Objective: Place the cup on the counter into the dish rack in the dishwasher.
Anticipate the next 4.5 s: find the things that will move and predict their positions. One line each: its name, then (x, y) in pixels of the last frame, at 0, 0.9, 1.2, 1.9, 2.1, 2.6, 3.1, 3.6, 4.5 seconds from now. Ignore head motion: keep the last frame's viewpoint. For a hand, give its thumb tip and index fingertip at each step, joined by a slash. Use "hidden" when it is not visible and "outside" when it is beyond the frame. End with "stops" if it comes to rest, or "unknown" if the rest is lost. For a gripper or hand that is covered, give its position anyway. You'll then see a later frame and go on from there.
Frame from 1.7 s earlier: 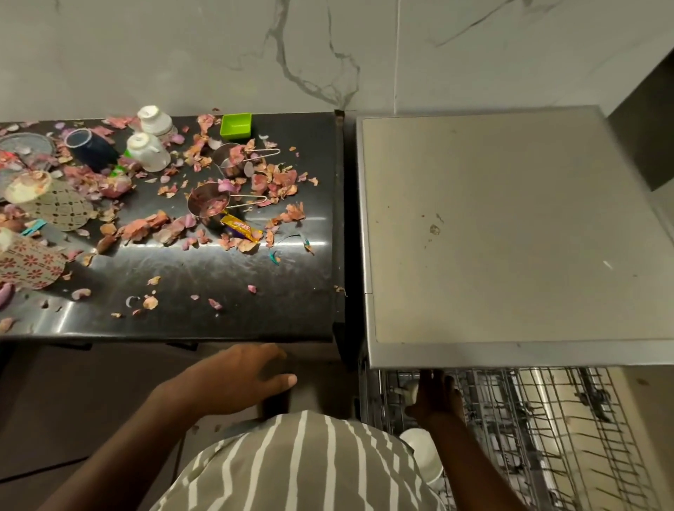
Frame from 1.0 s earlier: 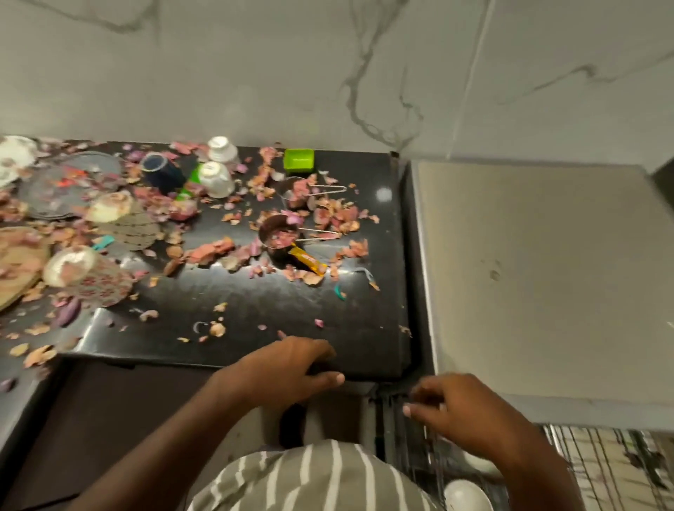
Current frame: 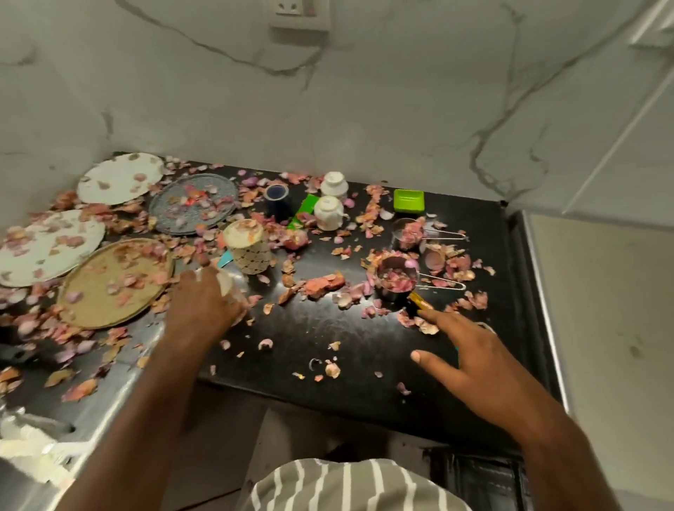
white mug with red flowers: (223, 289) (323, 249) (401, 306) outside outside outside outside outside hidden
left hand: (245, 306)/(210, 268) (318, 242)/(349, 247) unknown
right hand: (416, 353)/(417, 307) (522, 418)/(526, 370) (579, 463)/(586, 414) outside outside outside outside outside (638, 459)/(650, 415)

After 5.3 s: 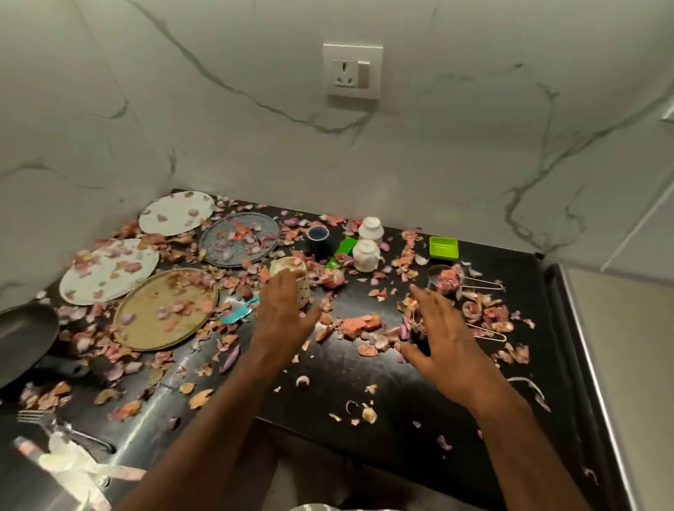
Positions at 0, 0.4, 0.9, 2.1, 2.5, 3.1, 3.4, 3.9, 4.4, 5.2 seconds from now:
cream mug with dark dots: (290, 277) (288, 277) (344, 264) outside outside outside outside outside outside hidden
left hand: (320, 308)/(302, 276) (306, 284)/(268, 271) (327, 252)/(353, 271) outside outside outside outside outside outside outside/(620, 494)
right hand: (400, 342)/(416, 282) (405, 345)/(419, 287) (438, 356)/(462, 298) outside outside outside outside outside outside outside

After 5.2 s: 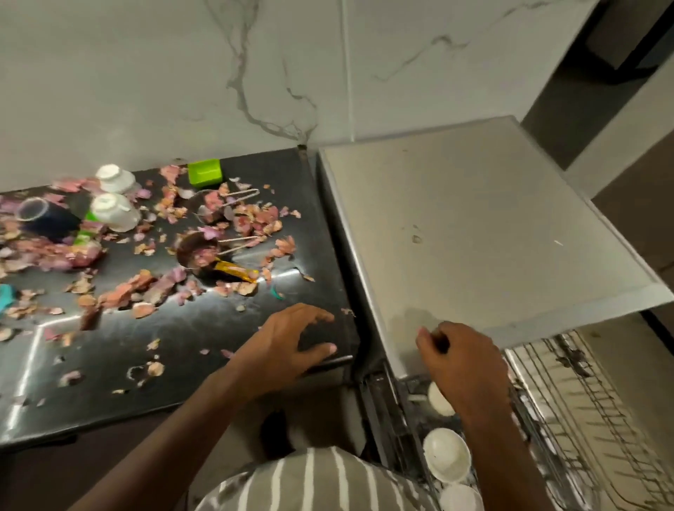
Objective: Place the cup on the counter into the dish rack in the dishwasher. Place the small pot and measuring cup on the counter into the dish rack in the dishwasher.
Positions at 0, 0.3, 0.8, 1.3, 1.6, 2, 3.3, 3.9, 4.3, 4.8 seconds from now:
small steel pot with wire handle: (198, 253) (198, 253) (198, 253) (184, 248) (159, 242) (154, 260) (207, 274) (195, 279) (182, 285) (228, 282)
smaller steel measuring cup: (211, 206) (211, 206) (211, 206) (211, 206) (211, 206) (211, 206) (180, 193) (155, 254) (184, 278) (192, 282)
left hand: (333, 347)/(333, 318) (264, 320)/(264, 295) (171, 286)/(171, 266) (179, 260)/(182, 252) (137, 251)/(155, 249) (130, 272)/(152, 265) (160, 199)/(173, 197) (138, 258)/(152, 261) (193, 289)/(196, 293) (274, 302)/(283, 296)
right hand: (424, 333)/(440, 356) (315, 298)/(319, 295) (219, 318)/(239, 310) (215, 316)/(234, 305) (216, 318)/(236, 309) (214, 313)/(232, 308) (256, 248)/(246, 271) (273, 255)/(258, 279) (272, 257)/(260, 306) (287, 260)/(287, 307)

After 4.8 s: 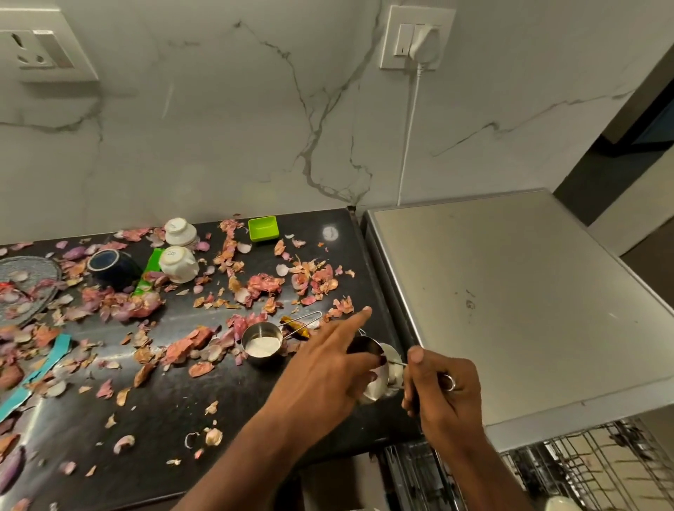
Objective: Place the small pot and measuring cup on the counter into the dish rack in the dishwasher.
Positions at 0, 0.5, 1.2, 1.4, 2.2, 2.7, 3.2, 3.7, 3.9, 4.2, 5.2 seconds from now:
small steel pot with wire handle: (377, 369) (392, 380) (428, 366) (449, 368) outside outside outside outside stops
smaller steel measuring cup: (262, 343) (262, 343) (262, 343) (262, 343) (262, 343) (262, 343) (262, 343) (262, 343) (262, 343) (266, 338) (518, 382)
left hand: (373, 377)/(380, 371) (375, 371)/(380, 354) (330, 382)/(330, 364) (376, 389)/(375, 386) outside/(587, 488) (577, 489)/(542, 465) (535, 468)/(521, 449) (434, 391)/(424, 385) (347, 366)/(346, 349) (275, 354)/(274, 330) (510, 407)/(500, 405)
right hand: (417, 343)/(405, 390) (434, 346)/(420, 396) (499, 345)/(470, 367) (519, 375)/(512, 370) outside outside outside (560, 405)/(547, 396) (458, 379)/(447, 371) (390, 363)/(379, 356) (570, 453)/(546, 454)

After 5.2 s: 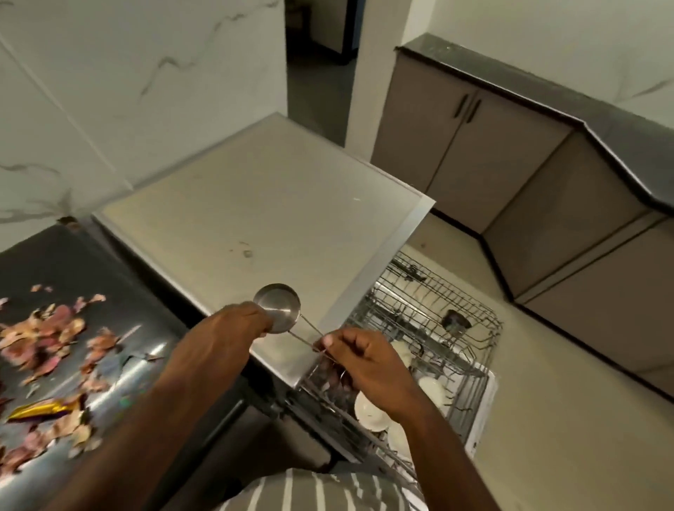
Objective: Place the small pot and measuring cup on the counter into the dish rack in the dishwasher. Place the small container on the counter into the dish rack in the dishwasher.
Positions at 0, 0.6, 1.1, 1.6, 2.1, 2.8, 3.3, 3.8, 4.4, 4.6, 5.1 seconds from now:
smaller steel measuring cup: (277, 308) (438, 305) stops
small green square container: outside outside outside outside outside outside outside outside outside (12, 319) (161, 299)
yellow snack wrapper: (42, 409) (42, 409) (42, 409) (42, 409) (42, 409) (42, 409) (42, 409) (41, 408) (46, 402) (54, 397) (54, 397)
left hand: (280, 333)/(278, 334) (373, 323)/(375, 305) (350, 333)/(346, 318) (353, 339)/(349, 326) (330, 357)/(327, 339) (126, 433)/(121, 417) outside outside outside outside (129, 330)/(138, 321)
right hand: (331, 337)/(320, 349) (446, 323)/(438, 321) (438, 303)/(436, 308) (429, 316)/(425, 318) (410, 305)/(405, 302) (192, 334)/(183, 333) (49, 430)/(58, 424) (62, 434)/(48, 426) (38, 441)/(31, 409) (77, 393)/(47, 377) (186, 332)/(189, 294)

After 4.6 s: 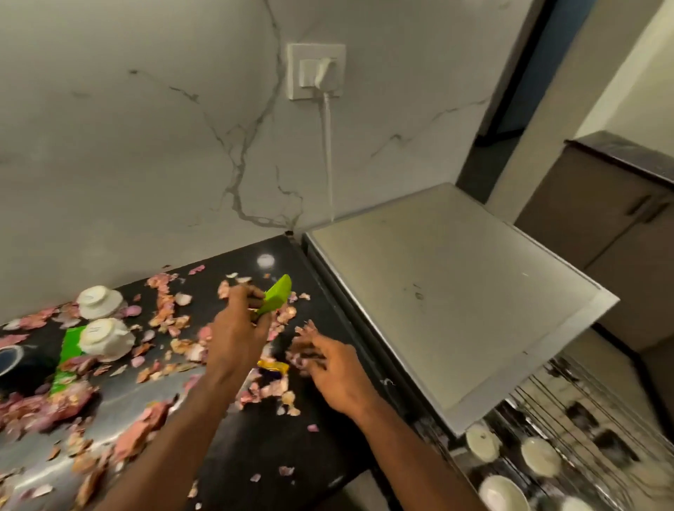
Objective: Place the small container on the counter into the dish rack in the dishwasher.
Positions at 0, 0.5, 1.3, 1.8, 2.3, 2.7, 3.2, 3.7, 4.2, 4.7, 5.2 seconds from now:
small green square container: (275, 295) (362, 315) (580, 376) (557, 398) (555, 397) (558, 394) (572, 390) (572, 390) hidden hidden hidden
left hand: (270, 314)/(263, 297) (354, 331)/(364, 326) (553, 390)/(562, 372) (533, 392)/(533, 378) (504, 390)/(500, 375) (513, 402)/(509, 384) (500, 395)/(498, 381) (310, 408)/(308, 392) (142, 508)/(85, 485) (216, 457)/(177, 426) (174, 497)/(110, 497)
right hand: (305, 366)/(292, 346) (399, 349)/(409, 319) (618, 386)/(614, 385) (583, 403)/(579, 404) (569, 411)/(571, 410) (572, 405)/(572, 402) (578, 369)/(572, 363) (386, 369)/(384, 351) (280, 400)/(311, 353) (271, 391)/(260, 359) (307, 440)/(308, 385)

